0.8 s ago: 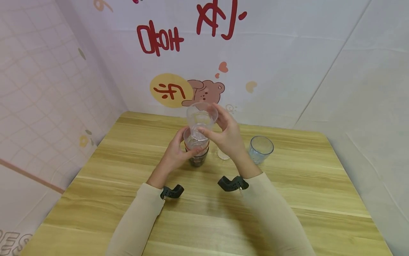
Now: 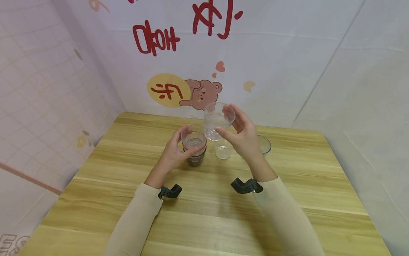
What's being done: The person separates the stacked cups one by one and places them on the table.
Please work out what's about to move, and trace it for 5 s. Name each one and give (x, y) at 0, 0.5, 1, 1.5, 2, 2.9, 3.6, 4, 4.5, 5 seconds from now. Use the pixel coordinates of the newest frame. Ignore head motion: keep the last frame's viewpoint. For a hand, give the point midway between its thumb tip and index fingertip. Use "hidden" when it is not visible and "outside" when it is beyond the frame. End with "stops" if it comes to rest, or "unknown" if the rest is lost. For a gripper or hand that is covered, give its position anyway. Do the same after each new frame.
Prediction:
clear plastic cup: (218, 122) (227, 126) (233, 133) (237, 137) (239, 142) (245, 150) (252, 156) (256, 161) (259, 165) (260, 170)
right hand: (224, 116) (233, 121) (240, 129) (243, 133) (244, 138) (249, 146) (256, 153) (259, 160) (262, 164) (264, 168)

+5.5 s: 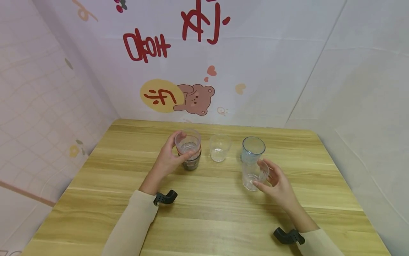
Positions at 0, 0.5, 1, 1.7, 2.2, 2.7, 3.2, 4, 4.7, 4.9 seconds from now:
right hand: (260, 173) (262, 176) (264, 174) (273, 164) (260, 154) (248, 150) (235, 146) (221, 144) (207, 144) (205, 143)

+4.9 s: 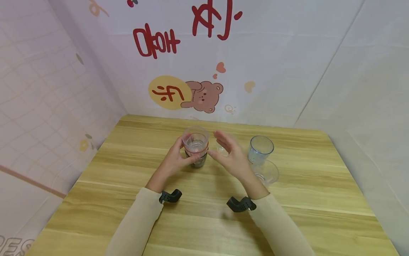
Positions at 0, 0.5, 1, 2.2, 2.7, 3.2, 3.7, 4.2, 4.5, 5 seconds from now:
clear plastic cup: (196, 142) (196, 142) (196, 141) (196, 141) (196, 142) (197, 136) (199, 134) (207, 133) (212, 134) (220, 139)
right hand: (213, 141) (205, 140) (202, 140) (197, 138) (197, 138) (199, 132) (202, 129) (210, 128) (215, 130) (224, 134)

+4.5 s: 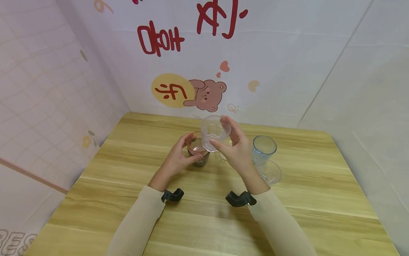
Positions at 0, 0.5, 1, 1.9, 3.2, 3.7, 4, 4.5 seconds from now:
clear plastic cup: (215, 134) (223, 138) (228, 144) (229, 154) (228, 166) (230, 167) stops
right hand: (219, 129) (227, 134) (233, 141) (234, 152) (231, 165) (234, 166) (233, 165) (231, 158)

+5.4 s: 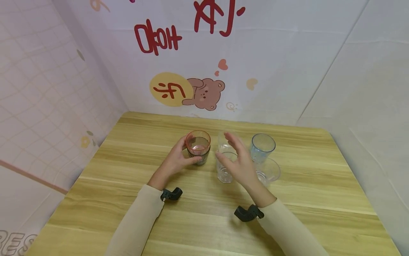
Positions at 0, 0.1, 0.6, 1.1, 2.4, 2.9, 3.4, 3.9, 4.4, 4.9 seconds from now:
pink translucent cup: (198, 143) (198, 143) (198, 143) (198, 143) (198, 143) (198, 140) (200, 136) (208, 135) (221, 136) (233, 140)
right hand: (221, 143) (219, 142) (210, 142) (204, 142) (198, 141) (198, 138) (200, 133) (208, 131) (223, 132) (235, 136)

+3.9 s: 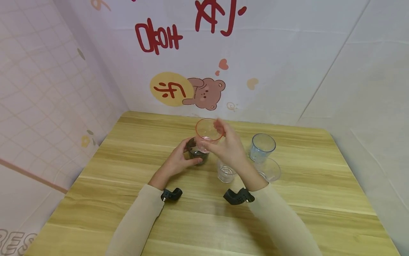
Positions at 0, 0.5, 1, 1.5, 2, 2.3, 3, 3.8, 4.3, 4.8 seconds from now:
pink translucent cup: (209, 134) (222, 136) (233, 140) (243, 146) (251, 153) (256, 158) (264, 169) (267, 182) (269, 190) (268, 196)
right hand: (209, 130) (223, 132) (236, 136) (245, 144) (251, 152) (258, 156) (266, 167) (271, 182) (272, 190) (271, 196)

